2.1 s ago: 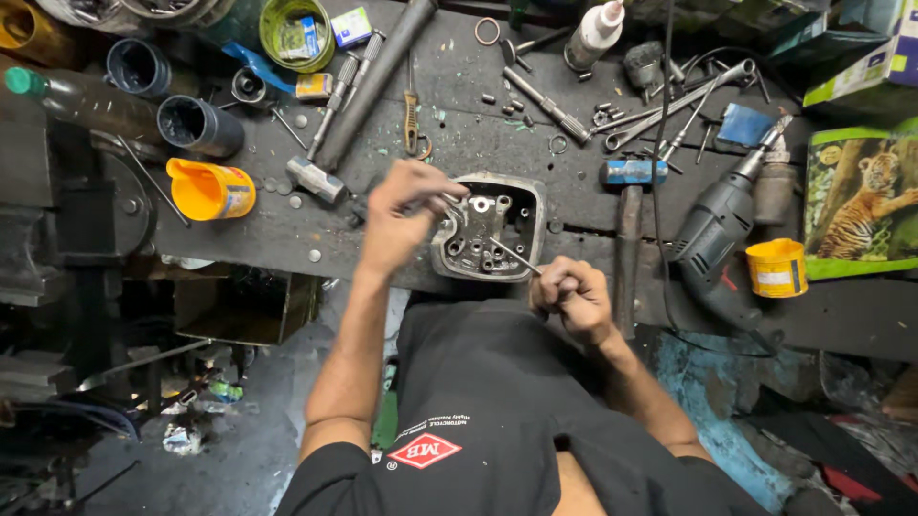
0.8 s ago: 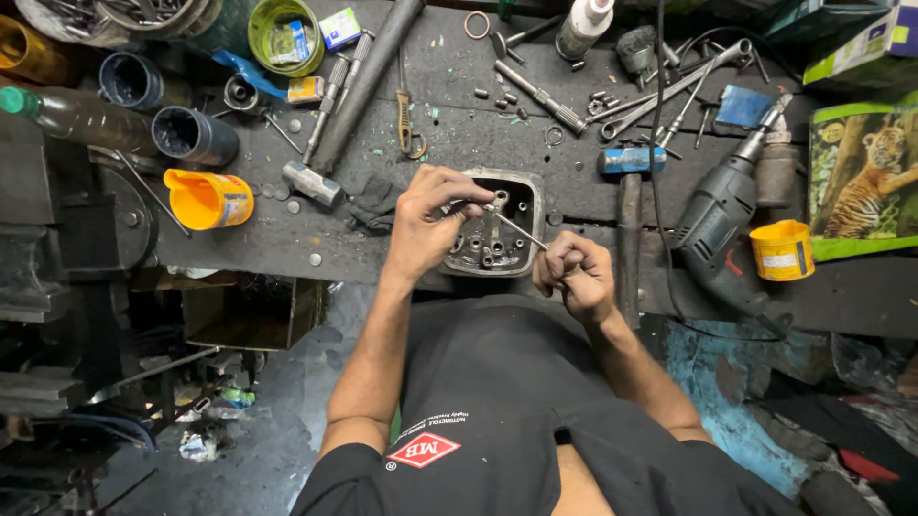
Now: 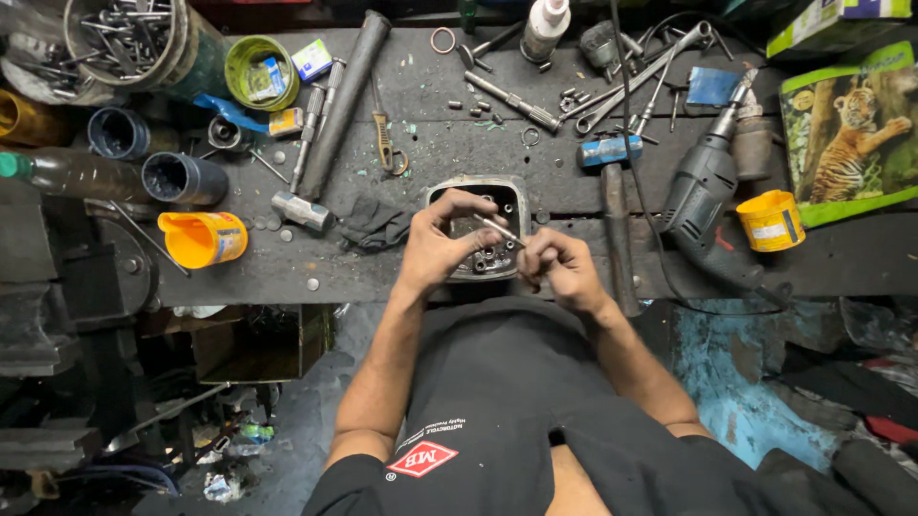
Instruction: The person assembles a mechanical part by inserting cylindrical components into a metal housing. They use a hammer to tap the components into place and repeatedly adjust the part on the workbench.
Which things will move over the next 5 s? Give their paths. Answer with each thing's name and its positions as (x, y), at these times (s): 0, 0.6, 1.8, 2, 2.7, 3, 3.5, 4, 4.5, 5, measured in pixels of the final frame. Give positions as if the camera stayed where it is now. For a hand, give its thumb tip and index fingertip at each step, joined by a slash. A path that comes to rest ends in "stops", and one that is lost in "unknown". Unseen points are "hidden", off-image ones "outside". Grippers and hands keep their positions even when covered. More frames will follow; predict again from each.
thin steel engine valve: (511, 236) (500, 241) (504, 239) (494, 239) (484, 234) (487, 228) (489, 197) (511, 181) (513, 205) (509, 224)
small steel valve guide sleeve: (488, 222) (449, 209) (488, 217) (459, 204) (446, 204) (454, 202) (458, 167) (479, 157) (479, 179) (472, 194)
left hand: (496, 239)/(491, 212) (447, 216)/(460, 208) (483, 222)/(496, 211) (460, 207)/(478, 207) (446, 205)/(461, 202) (467, 214)/(468, 206) (463, 167)/(469, 160) (481, 158)/(486, 158) (487, 176)/(489, 170) (482, 192)/(482, 201)
right hand: (538, 251)/(536, 268) (524, 263)/(520, 278) (517, 261)/(508, 267) (514, 266)/(507, 270) (509, 253)/(507, 266) (523, 256)/(509, 264) (509, 219)/(508, 229) (536, 215)/(527, 223) (534, 226)/(528, 239) (524, 257)/(521, 259)

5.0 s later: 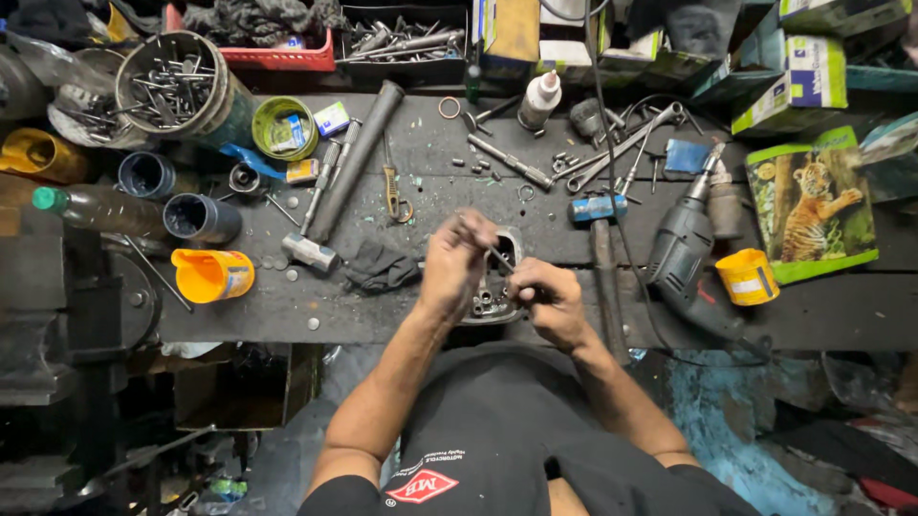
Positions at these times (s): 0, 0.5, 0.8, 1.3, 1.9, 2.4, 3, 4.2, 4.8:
thin steel engine valve: (505, 262) (504, 265) (511, 261) (518, 259) (521, 263) (520, 275) (506, 282) (499, 262) hidden
small steel valve guide sleeve: (472, 234) (462, 232) (458, 221) (473, 235) (476, 247) (476, 261) (488, 263) (484, 247) (554, 298)
left hand: (482, 231)/(480, 240) (475, 242)/(466, 246) (462, 218)/(468, 217) (461, 248)/(487, 226) (466, 254)/(489, 237) (462, 273)/(488, 250) (496, 280)/(498, 251) (497, 255)/(498, 262) (578, 305)/(572, 271)
right hand: (519, 291)/(516, 295) (528, 282)/(519, 297) (543, 281)/(536, 299) (556, 268)/(549, 293) (563, 287)/(562, 293) (566, 279)/(555, 286) (525, 282)/(518, 299) (529, 293)/(515, 292) (540, 295)/(602, 264)

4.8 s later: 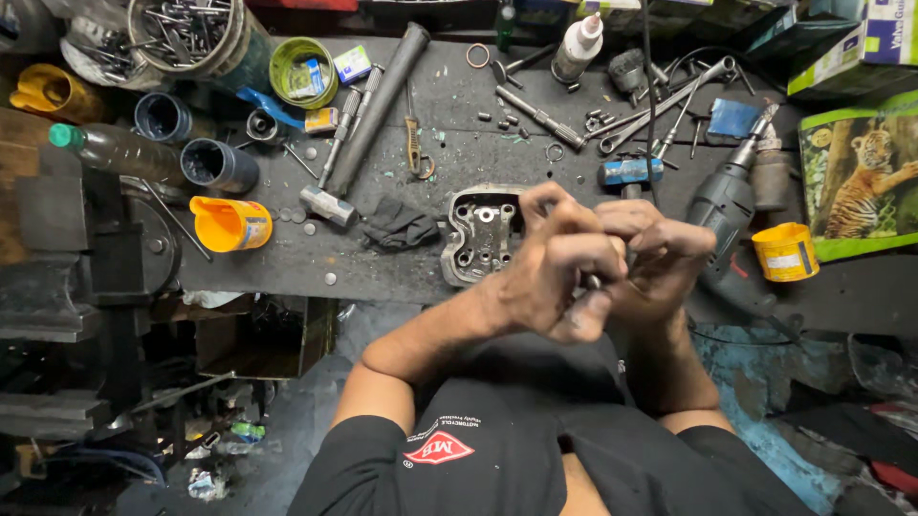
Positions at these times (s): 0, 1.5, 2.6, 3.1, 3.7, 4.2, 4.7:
thin steel engine valve: hidden (470, 224) (518, 255) (505, 243) stops
small steel valve guide sleeve: (591, 278) hidden hidden (421, 214) (457, 210) (461, 216) (466, 212)
dark grey rag: (400, 225) (470, 244) (380, 185) (376, 197) stops
left hand: (617, 288)/(616, 252) (464, 236)/(460, 222) (377, 215)/(368, 196) (427, 218)/(432, 204) (456, 214)/(467, 207) (460, 218)/(471, 214) (476, 214)/(482, 210)
right hand: (573, 271)/(647, 245) (478, 257)/(484, 255) (543, 268)/(555, 279) (545, 258)/(532, 269) (544, 251)/(531, 264) (542, 249)/(537, 270) (529, 255)/(520, 271)

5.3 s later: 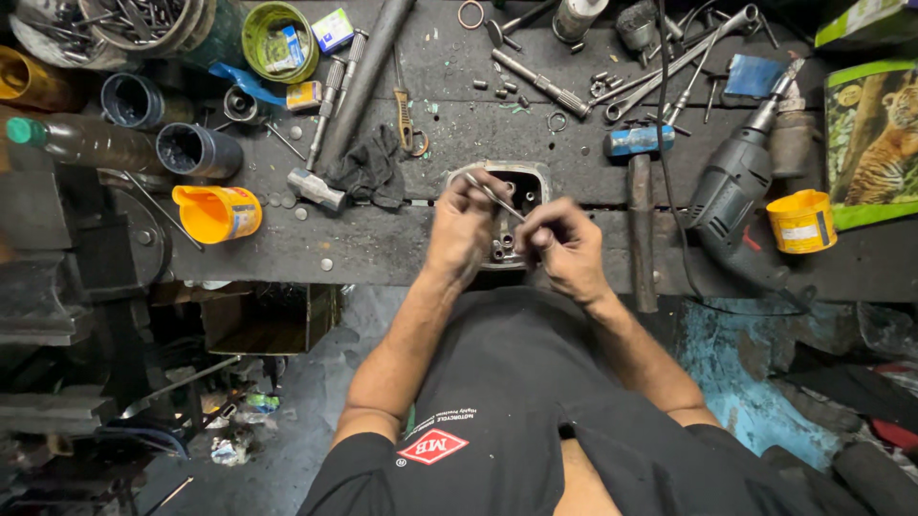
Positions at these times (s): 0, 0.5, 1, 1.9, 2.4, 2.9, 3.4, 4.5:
thin steel engine valve: (512, 211) (524, 225) (516, 231) (504, 233) (526, 237) (522, 230) (523, 227) (499, 244)
small steel valve guide sleeve: (480, 188) (493, 202) (494, 213) (464, 191) (460, 204) (465, 207) (469, 217) (478, 224)
left hand: (499, 205)/(500, 190) (509, 213)/(496, 210) (506, 212)/(506, 211) (481, 202)/(467, 195) (466, 208)/(472, 193) (481, 214)/(481, 200) (466, 227)/(479, 207) (495, 232)/(475, 234)
right hand: (534, 231)/(530, 229) (531, 233)/(544, 225) (522, 239)/(536, 232) (517, 260)/(531, 255) (571, 253)/(565, 259) (562, 252)/(560, 255) (573, 231)/(566, 246) (524, 273)/(503, 267)

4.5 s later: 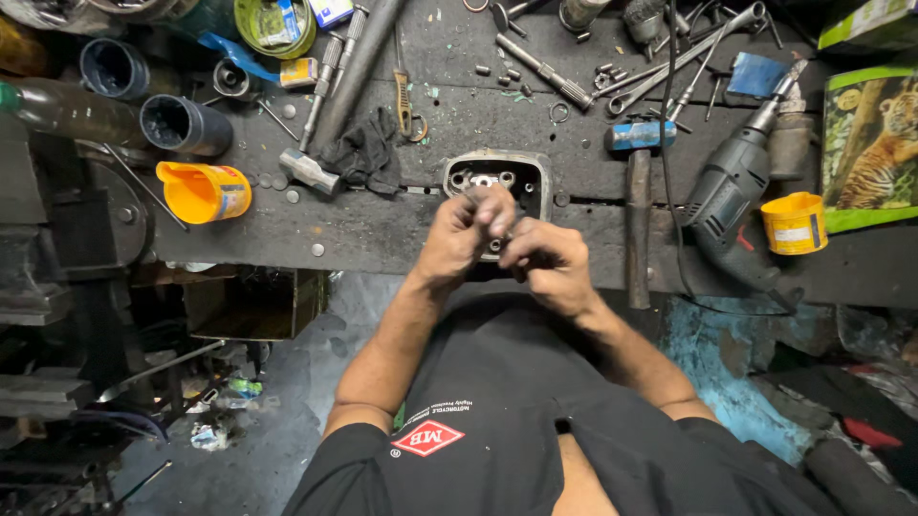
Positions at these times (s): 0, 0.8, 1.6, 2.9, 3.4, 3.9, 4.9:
metal cylinder head housing: (496, 205) (496, 205) (496, 205) (496, 205) (486, 207) (518, 219) (513, 222)
thin steel engine valve: (506, 236) (496, 232) hidden (584, 58) stops
small steel valve guide sleeve: (486, 215) (467, 206) (577, 238) (456, 279) hidden hidden (517, 142)
left hand: (503, 225)/(482, 226) (488, 222)/(473, 213) (580, 250)/(605, 210) (478, 274)/(466, 272) (457, 167)/(453, 158) (536, 159)/(531, 149) (510, 145)/(524, 119)
right hand: (530, 267)/(509, 260) (528, 268)/(505, 261) (555, 233)/(610, 188) (524, 144)/(520, 120) (515, 264)/(521, 243) (549, 177)/(548, 149) (558, 193)/(555, 176)

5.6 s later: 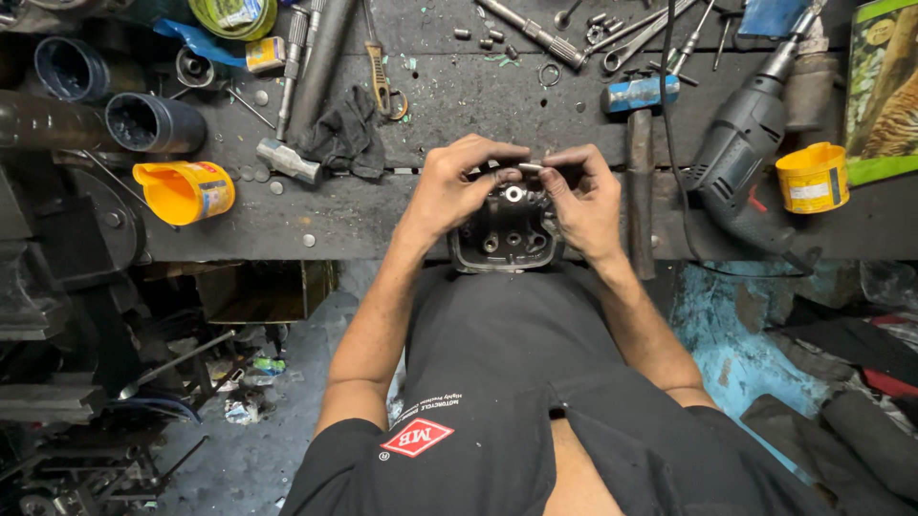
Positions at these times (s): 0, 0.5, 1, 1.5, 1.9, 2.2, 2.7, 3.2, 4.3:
small steel valve guide sleeve: (529, 168) (541, 182) (544, 185) (538, 187) (541, 190) (540, 189) (532, 186) (536, 189) (553, 228)
left hand: (515, 176)/(519, 150) (519, 190)/(529, 161) (524, 197)/(529, 171) (520, 191)/(523, 171) (520, 190)/(522, 171) (520, 187)/(522, 172) (520, 191)/(524, 173) (518, 196)/(522, 174) (517, 237)/(528, 210)
right hand: (544, 171)/(551, 162) (541, 193)/(565, 183) (553, 194)/(566, 190) (543, 199)/(556, 182) (543, 197)/(554, 181) (544, 195)/(551, 182) (551, 183)/(553, 186) (556, 180)/(551, 197) (560, 236)/(564, 223)

